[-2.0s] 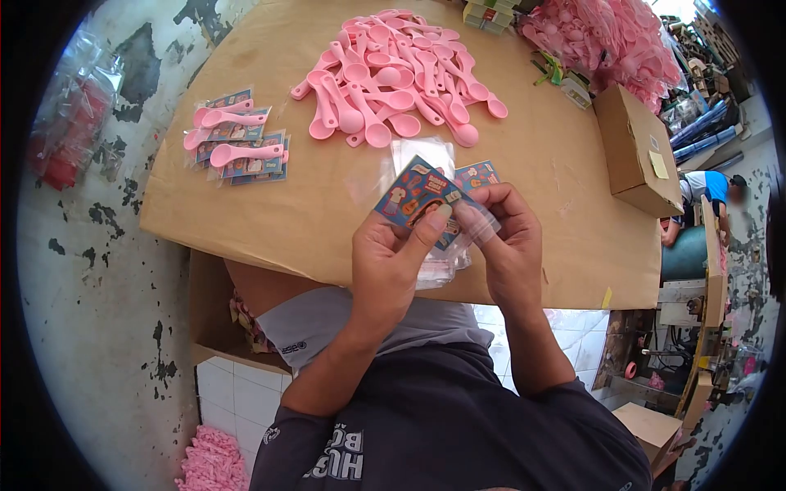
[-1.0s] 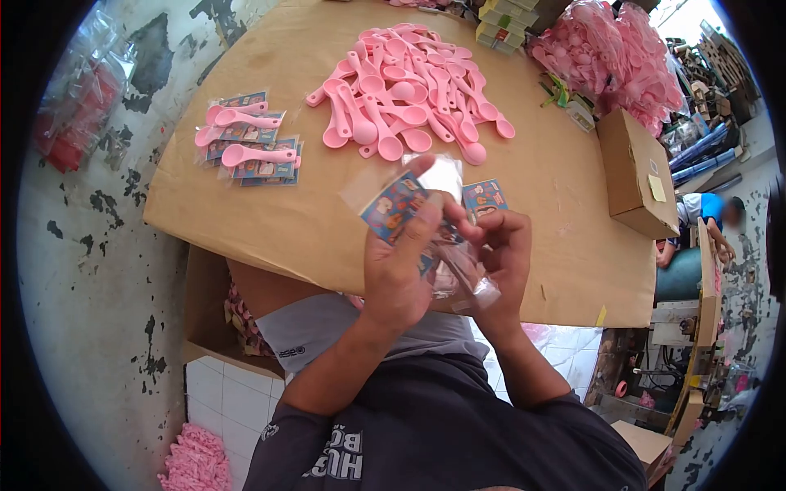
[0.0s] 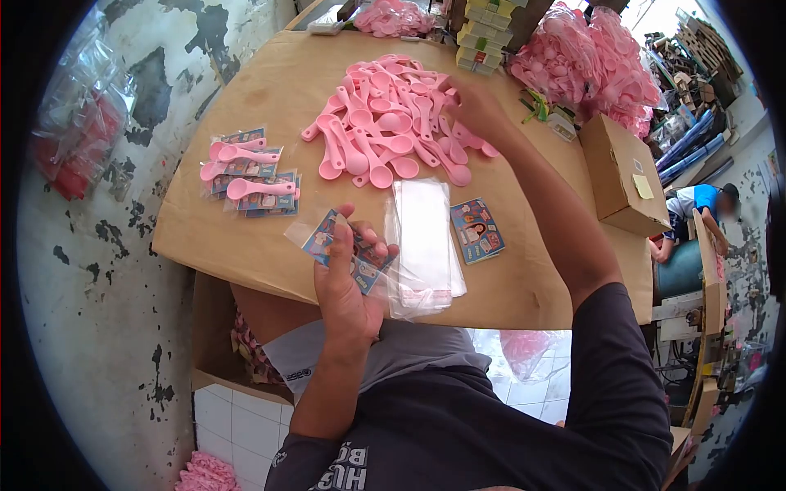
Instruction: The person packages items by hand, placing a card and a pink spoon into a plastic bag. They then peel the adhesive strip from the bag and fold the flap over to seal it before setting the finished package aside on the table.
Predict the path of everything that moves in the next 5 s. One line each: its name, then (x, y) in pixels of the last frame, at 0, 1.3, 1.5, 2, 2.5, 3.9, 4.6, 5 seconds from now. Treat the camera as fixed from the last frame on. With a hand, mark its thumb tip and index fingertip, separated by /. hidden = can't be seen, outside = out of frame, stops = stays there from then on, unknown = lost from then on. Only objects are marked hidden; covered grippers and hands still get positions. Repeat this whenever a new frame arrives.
blue printed card: (348, 250) (395, 239) (396, 241) (399, 245) (450, 253) (445, 288) (453, 291) (434, 265)
clear plastic bag: (354, 255) (407, 252) (407, 254) (410, 264) (449, 239) (446, 282) (454, 287) (434, 260)
pink plastic spoon: hidden (387, 232) (388, 231) (394, 232) (453, 223) hidden hidden hidden
left hand: (333, 223)/(346, 205) (375, 208)/(401, 189) (383, 212)/(406, 192) (384, 200)/(424, 190) (436, 230)/(443, 197) (453, 260)/(441, 209) (460, 270)/(455, 217) (436, 237)/(434, 224)
right hand: (447, 104)/(443, 88) (427, 267)/(450, 231) (427, 266)/(448, 228) (456, 246)/(441, 232) (462, 243)/(472, 199) (498, 217)/(503, 200) (501, 212)/(510, 199) (534, 226)/(533, 225)

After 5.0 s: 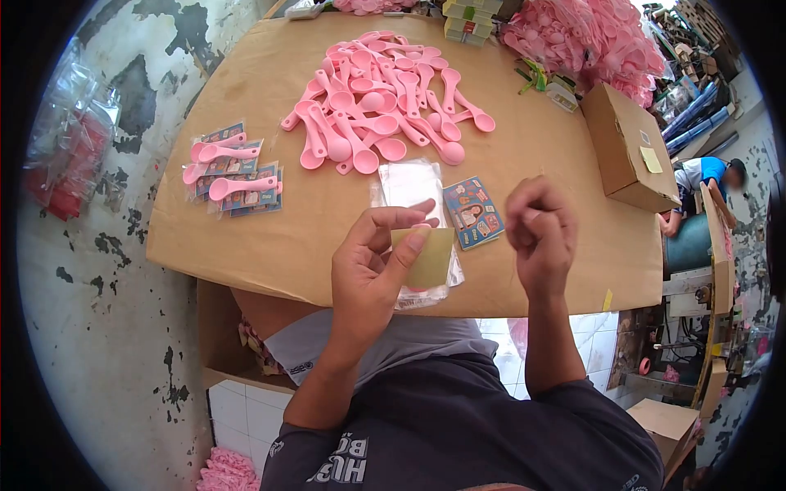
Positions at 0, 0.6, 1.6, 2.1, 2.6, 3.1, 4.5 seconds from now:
blue printed card: (422, 257) (439, 255) (273, 163) (247, 191) stops
clear plastic bag: (422, 252) (439, 253) (272, 163) (243, 193) stops
pink plastic spoon: hidden hidden (266, 172) (241, 186) stops
blue printed card: (473, 211) (473, 211) (473, 211) (470, 211) (497, 196) (470, 195) (433, 231)
clear plastic bag: hidden hidden hidden (411, 231) (401, 234) (361, 215) (419, 238)
left hand: (421, 228)/(420, 212) (413, 231)/(416, 210) (259, 196)/(251, 159) (390, 227)/(367, 228) (375, 217)/(366, 226) (365, 216)/(359, 200) (396, 208)/(394, 182)
right hand: (533, 210)/(532, 209) (470, 221)/(460, 212) (515, 191)/(518, 181) (479, 212)/(499, 202) (513, 188)/(513, 192) (486, 203)/(481, 198) (465, 233)/(460, 223)

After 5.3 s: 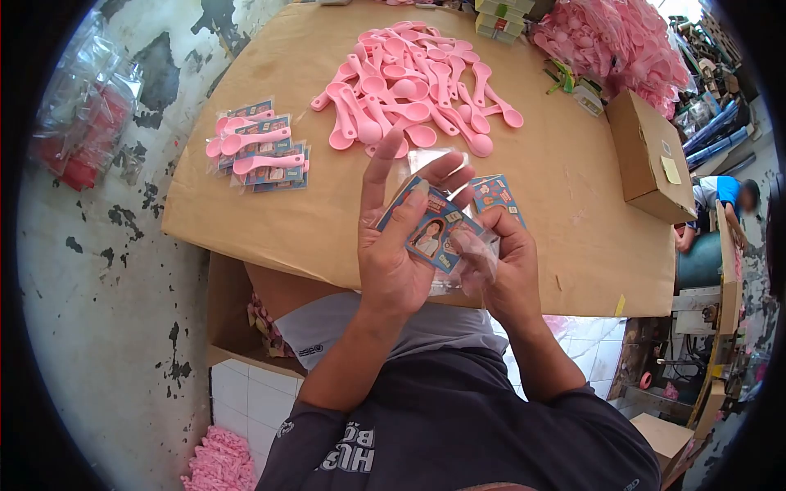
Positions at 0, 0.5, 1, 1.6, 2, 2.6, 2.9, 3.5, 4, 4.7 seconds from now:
blue printed card: (429, 225) (415, 217) (358, 218) (354, 225) (321, 207) (356, 209) (407, 221) (400, 213) (472, 234) (461, 245)
clear plastic bag: (450, 237) (424, 229) (362, 225) (360, 231) (327, 211) (366, 214) (419, 229) (413, 230) (474, 212) (466, 237)
pink plastic spoon: (504, 107) (504, 107) (504, 107) (514, 96) (536, 125) (419, 225) (407, 209) (394, 198) hidden hidden
pink plastic spoon: (480, 82) (480, 82) (480, 82) (497, 78) (517, 101) stops
left hand: (418, 188)/(392, 128) (423, 189)/(427, 149) (330, 177)/(348, 156) (330, 189)/(346, 167) (279, 181)/(298, 152) (315, 186)/(338, 150) (362, 180)/(399, 160) (366, 166)/(409, 144) (421, 188)/(441, 162) (469, 219)/(462, 173)
right hand: (462, 234)/(463, 226) (455, 236)/(480, 220) (517, 124)/(517, 114) (511, 88)/(510, 72) (557, 128)/(559, 122) (465, 235)/(469, 221) (454, 246)/(467, 213) (482, 224)/(465, 186) (484, 216)/(505, 156) (504, 198)/(523, 172)

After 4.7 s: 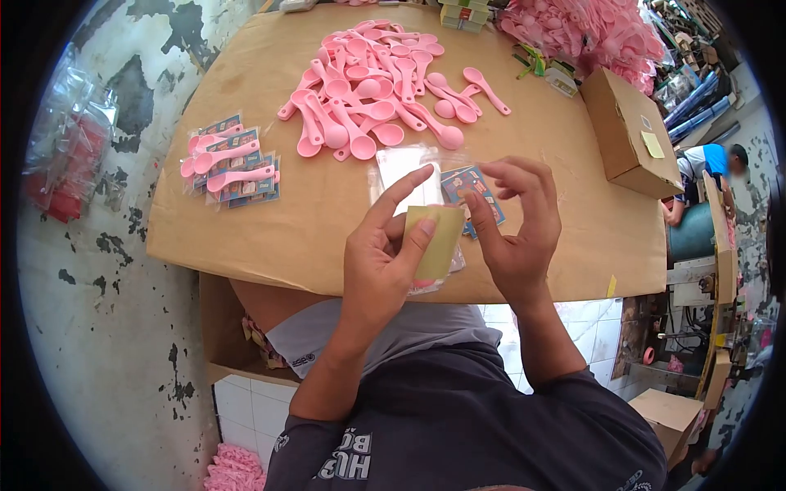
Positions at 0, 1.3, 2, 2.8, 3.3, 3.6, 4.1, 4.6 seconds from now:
blue printed card: (434, 242) (432, 248) (449, 239) (458, 242) (464, 248) (466, 244) (448, 218) (461, 237)
clear plastic bag: (436, 233) (432, 242) (449, 234) (461, 238) (464, 245) (466, 243) (448, 218) (461, 237)
left hand: (436, 215)/(427, 168) (426, 218)/(432, 209) (422, 207)/(429, 197) (435, 227)/(439, 184) (430, 223)/(441, 215) (432, 227)/(439, 214) (432, 221)/(419, 169) (450, 221)/(452, 197)
right hand: (472, 189)/(488, 161) (602, 165)/(611, 142) (483, 210)/(473, 202) (502, 205)/(485, 209) (509, 215)/(496, 217) (494, 227)/(490, 205) (477, 217)/(484, 192) (491, 196)/(486, 193)

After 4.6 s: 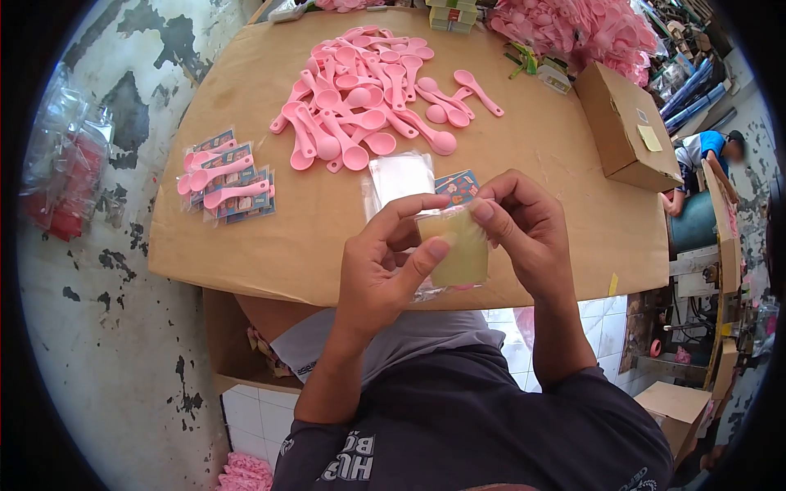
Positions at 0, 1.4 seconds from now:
blue printed card: (453, 248) (239, 179)
clear plastic bag: (453, 248) (239, 179)
left hand: (441, 232)/(444, 207) (246, 198)/(239, 168)
right hand: (482, 205)/(477, 202) (495, 204)/(491, 211)

